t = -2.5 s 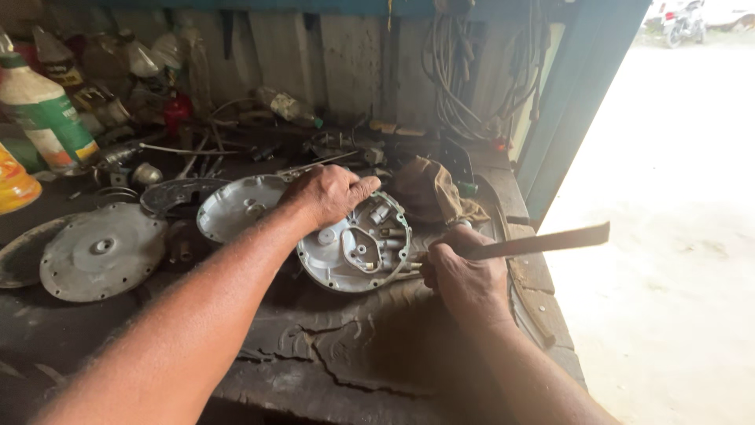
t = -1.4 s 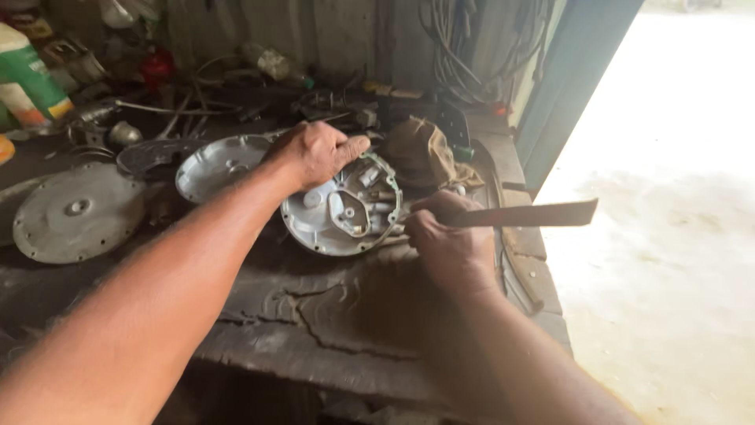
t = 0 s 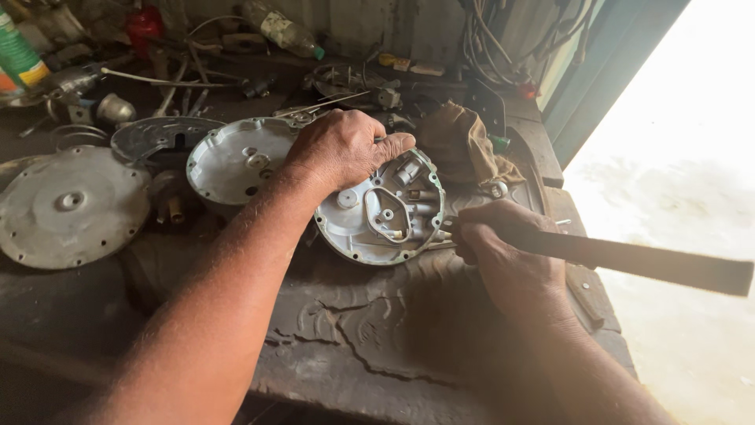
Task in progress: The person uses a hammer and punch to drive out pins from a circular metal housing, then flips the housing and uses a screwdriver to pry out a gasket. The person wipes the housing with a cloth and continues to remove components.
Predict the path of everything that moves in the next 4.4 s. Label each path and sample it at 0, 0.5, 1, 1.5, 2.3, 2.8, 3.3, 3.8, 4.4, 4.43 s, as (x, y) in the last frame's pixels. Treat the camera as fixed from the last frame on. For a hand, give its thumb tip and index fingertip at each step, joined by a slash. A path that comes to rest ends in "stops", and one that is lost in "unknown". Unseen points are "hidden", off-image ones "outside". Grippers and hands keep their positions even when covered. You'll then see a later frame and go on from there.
long flat steel blade: (596, 253) (572, 267) (585, 266) (579, 283) (583, 290) (586, 282) (592, 280) (592, 269) (582, 249) (582, 249)
left hand: (413, 143)/(372, 161) (415, 146)/(372, 163) (414, 147)/(377, 162) (413, 147)/(373, 163) (412, 147)/(377, 160) (412, 147)/(378, 165) (411, 147)/(375, 162) (419, 142)/(376, 156) (439, 142)/(397, 131) (437, 141)/(395, 129)
right hand: (472, 223)/(460, 223) (470, 227)/(466, 225) (473, 226)/(464, 220) (465, 242)/(456, 233) (468, 247)/(459, 238) (474, 240)/(466, 232) (476, 245)/(469, 234) (480, 226)/(479, 224) (466, 222)/(460, 215) (466, 222)/(459, 216)

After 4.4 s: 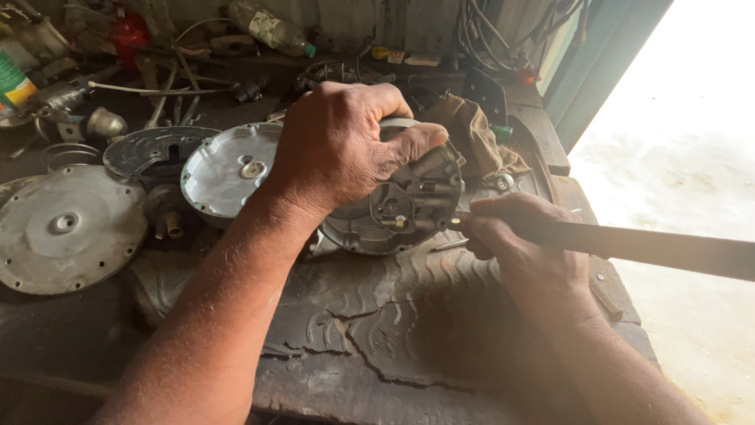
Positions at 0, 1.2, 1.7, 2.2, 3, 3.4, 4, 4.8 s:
round aluminium housing with brass nozzle: (390, 194) (408, 244) (371, 290) (380, 286) (372, 288) (419, 273) (434, 272) (437, 272)
long flat steel blade: (608, 241) (637, 252) (604, 245) (603, 242) (619, 276) (644, 258) (627, 311) (575, 339)
left hand: (446, 138)/(400, 127) (443, 240)/(413, 222) (398, 251)/(400, 199) (367, 251)/(416, 207) (359, 263)/(412, 238) (403, 246)/(410, 223) (431, 248)/(432, 208) (439, 233)/(433, 208)
right hand: (480, 219)/(472, 213) (506, 196)/(503, 192) (493, 229)/(481, 225) (508, 214)/(511, 201) (508, 211)/(508, 192) (542, 202)/(554, 179) (614, 267)/(614, 219) (545, 346)/(541, 307)

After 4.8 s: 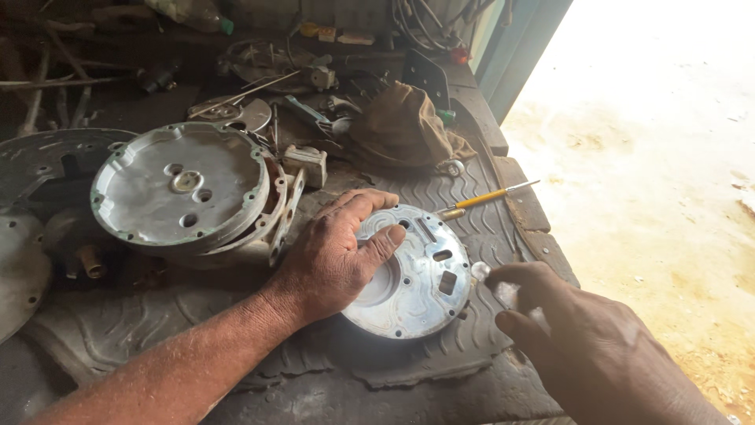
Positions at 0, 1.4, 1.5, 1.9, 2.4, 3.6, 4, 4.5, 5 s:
long flat steel blade: (537, 316) (483, 264) (470, 257) (424, 230) (535, 242) (532, 250) (526, 246) (531, 237) (493, 230)
left hand: (403, 231)/(390, 200) (360, 183)/(371, 165) (360, 180)/(370, 160) (344, 170)/(366, 159) (352, 170)/(368, 154) (327, 149)/(363, 152) (314, 149)/(351, 150) (316, 151)/(350, 150) (306, 144)/(359, 154)
right hand: (512, 329)/(501, 288) (470, 262)/(455, 240) (462, 248)/(448, 227) (441, 239)/(428, 216) (439, 234)/(419, 218) (446, 231)/(432, 217) (435, 229)/(424, 215) (424, 230)/(409, 213) (401, 235)/(380, 220)

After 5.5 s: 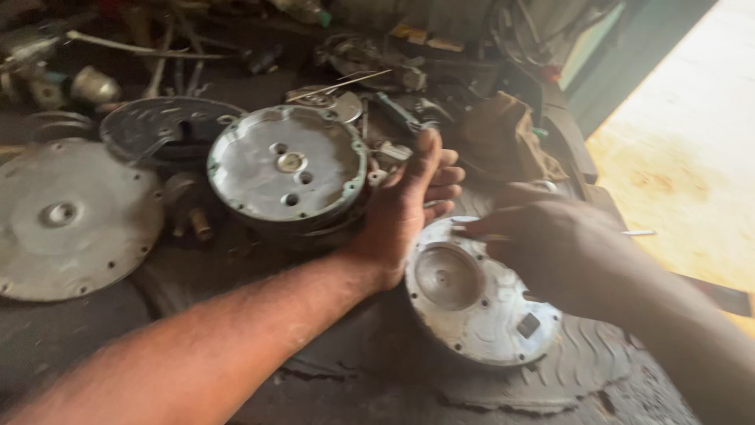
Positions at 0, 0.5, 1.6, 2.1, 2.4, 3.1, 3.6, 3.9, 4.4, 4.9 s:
long flat steel blade: (602, 266) (573, 273) (463, 330) (436, 299) (423, 275) (570, 303) (530, 342) (653, 359) stops
left hand: (421, 142)/(453, 159) (425, 135)/(464, 160) (427, 131)/(474, 164) (415, 131)/(470, 160) (415, 128)/(477, 162) (414, 131)/(476, 166) (421, 131)/(475, 165) (444, 149)/(483, 175) (475, 219)/(482, 192) (455, 254)/(489, 203)
right hand: (488, 249)/(461, 232) (457, 256)/(419, 233) (541, 385)/(473, 349) (494, 339)/(460, 325) (468, 320)/(439, 294) (452, 270)/(426, 257) (549, 384)/(525, 343) (538, 314)/(508, 291) (543, 313)/(506, 280) (531, 302)/(505, 275)

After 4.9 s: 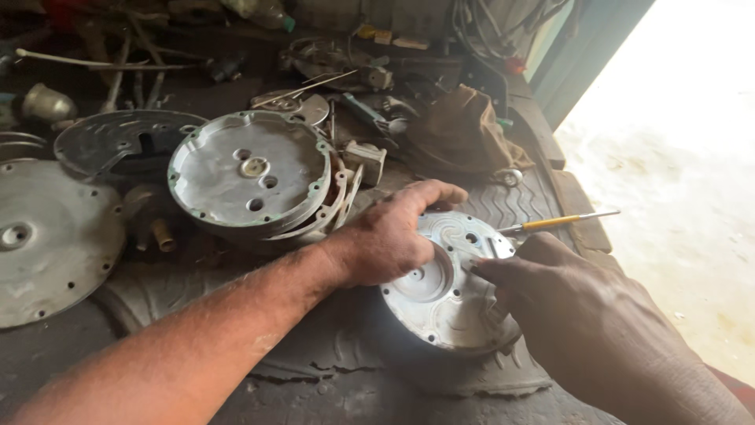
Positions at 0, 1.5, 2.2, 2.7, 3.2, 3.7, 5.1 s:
long flat steel blade: (619, 336) (610, 303) (586, 278) (581, 295) (592, 298) (592, 289) (644, 350)
left hand: (425, 250)/(455, 197) (406, 142)/(430, 158) (395, 136)/(427, 153) (380, 135)/(419, 150) (387, 133)/(425, 152) (386, 136)/(422, 154) (391, 142)/(429, 159)
right hand: (502, 291)/(477, 266) (482, 275)/(454, 238) (481, 256)/(445, 232) (458, 265)/(436, 242) (482, 272)/(462, 251) (471, 252)/(453, 229) (538, 302)/(511, 291)

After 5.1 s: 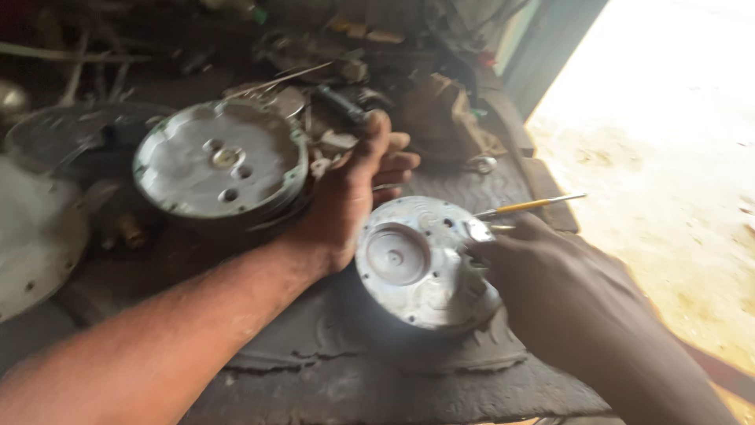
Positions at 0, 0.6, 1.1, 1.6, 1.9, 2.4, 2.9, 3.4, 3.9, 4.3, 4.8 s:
long flat steel blade: (613, 316) (607, 300) (598, 321) (586, 320) (588, 308) (582, 315) (574, 289) (580, 296) (577, 293) (475, 288) (478, 292)
right hand: (515, 279)/(490, 270) (505, 272)/(464, 240) (516, 296)/(471, 263) (488, 290)/(458, 261) (494, 286)/(450, 254) (490, 290)/(453, 257) (473, 277)/(426, 243) (481, 280)/(449, 251) (469, 268)/(438, 245) (513, 318)/(461, 283) (539, 339)/(485, 298)

